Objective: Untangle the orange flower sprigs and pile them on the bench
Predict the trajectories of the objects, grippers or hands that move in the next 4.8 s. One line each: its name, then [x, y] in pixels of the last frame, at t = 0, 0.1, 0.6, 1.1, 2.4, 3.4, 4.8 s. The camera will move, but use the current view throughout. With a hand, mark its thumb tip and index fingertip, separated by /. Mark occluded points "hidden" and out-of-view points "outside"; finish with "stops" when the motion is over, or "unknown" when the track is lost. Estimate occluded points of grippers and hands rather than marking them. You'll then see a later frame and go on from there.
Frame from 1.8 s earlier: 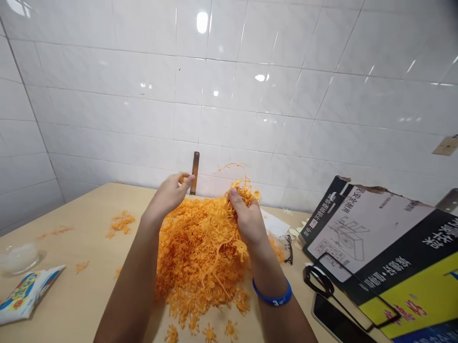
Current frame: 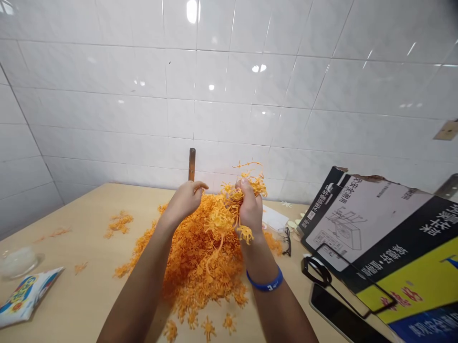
tangled bunch of orange flower sprigs: [238, 200] [235, 202] [236, 199] [231, 195] [225, 216] [223, 199] [246, 191]
left hand: [203, 188]/[208, 190] [206, 192]/[212, 192] [227, 192]/[227, 197] [204, 177]/[205, 192] [218, 188]/[208, 206] [208, 197]/[207, 201] [176, 202]/[175, 203]
right hand: [241, 179]/[234, 190] [239, 179]/[232, 190] [233, 181]/[224, 192] [218, 189]/[218, 208] [207, 227]/[220, 227] [215, 191]/[214, 191] [231, 192]/[233, 187]

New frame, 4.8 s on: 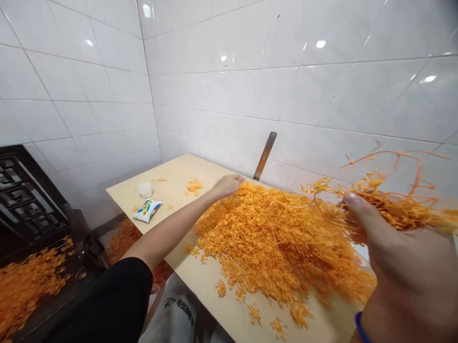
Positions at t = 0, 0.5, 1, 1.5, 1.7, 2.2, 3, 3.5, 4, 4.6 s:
tangled bunch of orange flower sprigs: [383, 205] [370, 206] [359, 206] [347, 207] [355, 203] [332, 206] [319, 206] [312, 203] [355, 208] [353, 202]
small clump of orange flowers: [193, 187] [176, 155] hidden hidden hidden hidden hidden hidden hidden hidden
left hand: [244, 183]/[242, 184] [177, 154]/[179, 153] outside [252, 191]/[260, 199] [305, 164]/[312, 171] [309, 168]/[298, 183] [321, 167]/[298, 184] [288, 154]/[278, 173] [269, 170]/[268, 182] [330, 216]/[336, 189]

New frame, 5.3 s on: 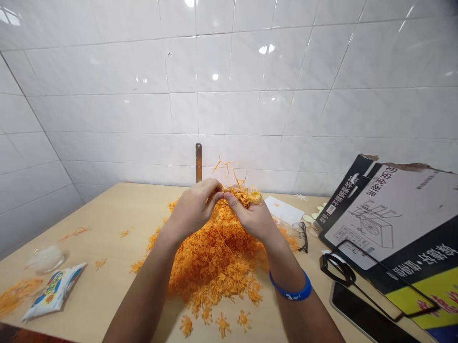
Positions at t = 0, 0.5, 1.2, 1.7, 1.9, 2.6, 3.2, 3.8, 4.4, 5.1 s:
tangled bunch of orange flower sprigs: [236, 197] [238, 196] [232, 201] [223, 215] [236, 197] [239, 191] [250, 195] [238, 191] [239, 193] [241, 193]
left hand: [221, 192]/[220, 196] [227, 198]/[229, 191] [222, 183]/[214, 199] [163, 162]/[169, 176] [175, 168]/[175, 178] [210, 176]/[219, 181] [202, 173]/[205, 182] [238, 198]/[234, 183] [225, 191]/[223, 198] [223, 187]/[223, 199]

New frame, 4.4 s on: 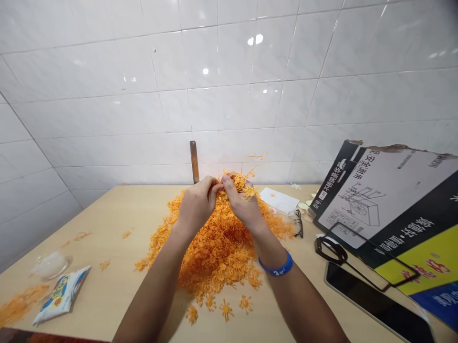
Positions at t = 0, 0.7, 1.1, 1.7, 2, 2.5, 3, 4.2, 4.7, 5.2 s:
tangled bunch of orange flower sprigs: [233, 186] [235, 186] [260, 154] [237, 186] [234, 199] [228, 212] [219, 199] [235, 196] [231, 203] [228, 204]
left hand: [220, 185]/[218, 192] [217, 181]/[219, 193] [166, 185]/[176, 194] [200, 210]/[198, 212] [193, 198]/[199, 195] [231, 220]/[255, 208] [213, 173]/[218, 183] [200, 170]/[208, 176] [228, 196]/[236, 187] [226, 194]/[237, 183]
right hand: [223, 177]/[218, 186] [225, 175]/[218, 185] [239, 150]/[237, 159] [230, 175]/[227, 176] [224, 207]/[216, 188] [215, 228]/[229, 243] [214, 199]/[217, 216] [234, 183]/[219, 186] [228, 197]/[224, 193] [227, 184]/[214, 190]

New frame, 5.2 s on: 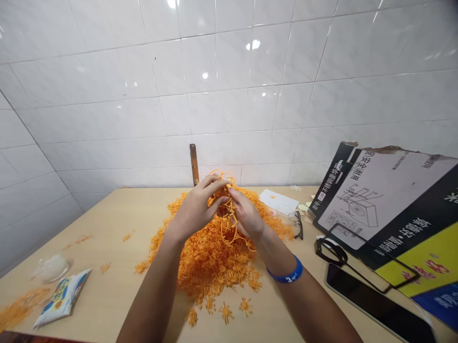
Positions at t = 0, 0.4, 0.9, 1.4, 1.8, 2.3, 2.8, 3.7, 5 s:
tangled bunch of orange flower sprigs: [226, 206] [221, 201] [222, 202] [218, 190] [222, 191] [225, 186] [244, 181] [247, 174] [216, 224]
left hand: [224, 195]/[234, 185] [214, 183]/[215, 187] [190, 173]/[188, 179] [196, 180]/[193, 179] [196, 169]/[207, 181] [222, 185]/[221, 179] [184, 170]/[190, 178] [201, 178]/[201, 188] [215, 202]/[222, 204]
right hand: [225, 186]/[212, 192] [217, 191]/[217, 210] [216, 196]/[231, 211] [221, 199]/[217, 180] [228, 190]/[223, 179] [230, 185]/[225, 182] [248, 176]/[250, 189] [239, 178]/[240, 176] [208, 225]/[225, 234]

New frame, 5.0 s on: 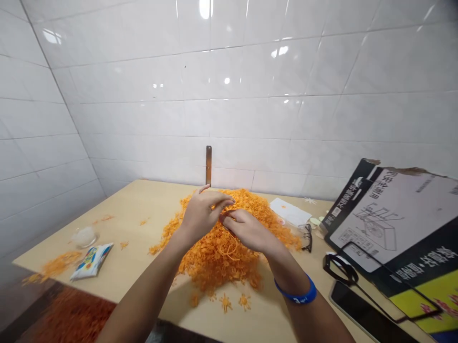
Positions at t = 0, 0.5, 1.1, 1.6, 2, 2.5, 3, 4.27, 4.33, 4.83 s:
tangled bunch of orange flower sprigs: [228, 219] [222, 243] [225, 228] [236, 215] [232, 210] [252, 243] [228, 257] [224, 259] [215, 263] [201, 267]
left hand: [229, 200]/[235, 202] [195, 214]/[199, 213] [220, 211]/[220, 225] [237, 200]/[234, 214] [216, 194]/[221, 203] [205, 196]/[205, 189] [236, 282]/[237, 249] [149, 282]/[159, 266] [167, 284]/[172, 265] [190, 259]/[191, 261]
right hand: [221, 219]/[235, 229] [214, 233]/[219, 250] [227, 226]/[229, 241] [235, 209]/[238, 222] [236, 213]/[240, 227] [251, 227]/[247, 230] [218, 246]/[217, 235] [208, 271]/[208, 260] [202, 271]/[205, 262] [201, 267]/[200, 259]

